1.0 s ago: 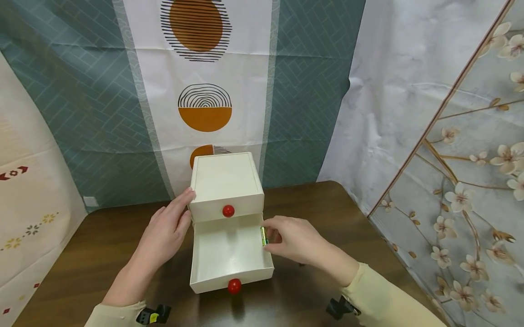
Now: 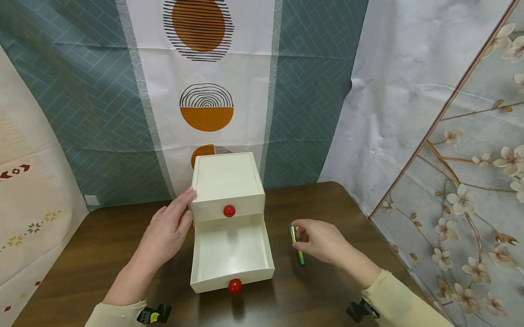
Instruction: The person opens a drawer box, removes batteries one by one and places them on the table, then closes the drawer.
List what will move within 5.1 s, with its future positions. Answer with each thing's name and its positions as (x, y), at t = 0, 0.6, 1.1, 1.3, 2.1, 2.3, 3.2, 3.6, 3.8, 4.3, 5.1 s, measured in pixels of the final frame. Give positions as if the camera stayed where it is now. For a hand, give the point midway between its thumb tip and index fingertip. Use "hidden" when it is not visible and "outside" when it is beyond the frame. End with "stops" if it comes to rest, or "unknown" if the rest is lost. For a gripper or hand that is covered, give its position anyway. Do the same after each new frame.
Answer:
green and yellow battery: (293, 234) (300, 237) (305, 242) (306, 244) (307, 250) (307, 251) (307, 253) (307, 253) (308, 253) (307, 252) hidden
right hand: (291, 240) (299, 240) (303, 245) (305, 248) (305, 253) (305, 254) (305, 255) (305, 256) (305, 256) (304, 253) (285, 241)

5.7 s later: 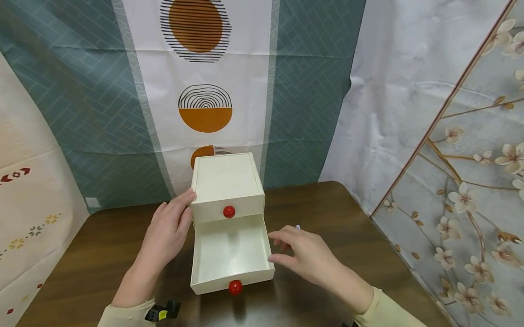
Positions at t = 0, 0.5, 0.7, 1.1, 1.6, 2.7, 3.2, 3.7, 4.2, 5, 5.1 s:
white drawer with red knob: (232, 258) (232, 258) (232, 258) (232, 258) (232, 258) (232, 258) (232, 259) (232, 259) (233, 255) (231, 244) (231, 242)
right hand: (267, 250) (260, 267) (260, 270) (252, 277) (240, 287) (231, 297) (229, 297) (228, 291) (229, 285) (227, 263) (226, 259)

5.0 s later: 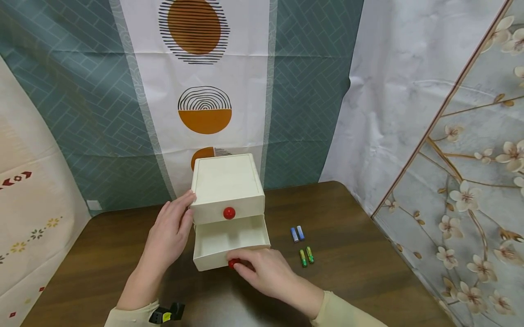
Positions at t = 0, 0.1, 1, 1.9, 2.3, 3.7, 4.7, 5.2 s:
white drawer with red knob: (232, 245) (232, 243) (231, 235) (231, 229) stops
right hand: (227, 264) (227, 261) (225, 237) (225, 232) (225, 234) (231, 252) (228, 252) (227, 250)

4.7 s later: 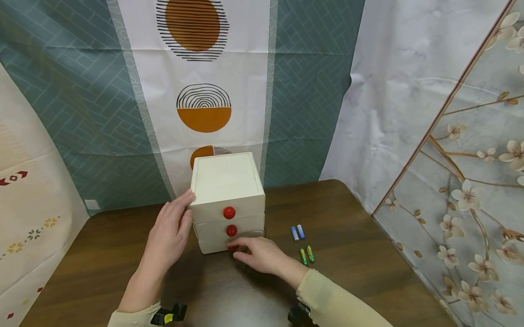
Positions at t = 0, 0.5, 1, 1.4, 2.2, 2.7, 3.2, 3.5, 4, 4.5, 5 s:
white drawer with red knob: (231, 244) (231, 244) (231, 244) (231, 244) (231, 244) (231, 245) (231, 249) (232, 251) (232, 254) (232, 256) (233, 261)
right hand: (228, 252) (227, 250) (228, 250) (228, 250) (227, 250) (227, 250) (227, 258) (228, 265) (228, 272) (229, 277) (230, 285)

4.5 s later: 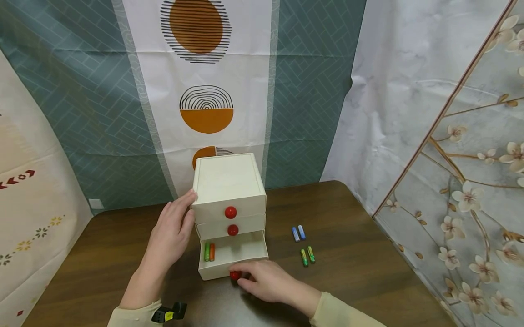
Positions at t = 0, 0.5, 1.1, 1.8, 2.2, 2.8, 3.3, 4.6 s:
white drawer with red knob: (233, 255) (234, 260) (234, 263) stops
right hand: (230, 276) (231, 284) (232, 291) (233, 303) (235, 304) (234, 279) (229, 271) (220, 264)

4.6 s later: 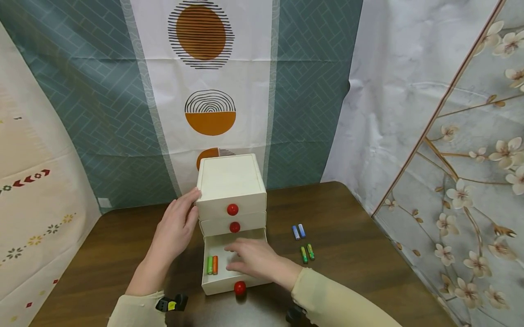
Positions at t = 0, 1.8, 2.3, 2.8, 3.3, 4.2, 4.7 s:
right hand: (223, 260) (213, 265) (215, 269) stops

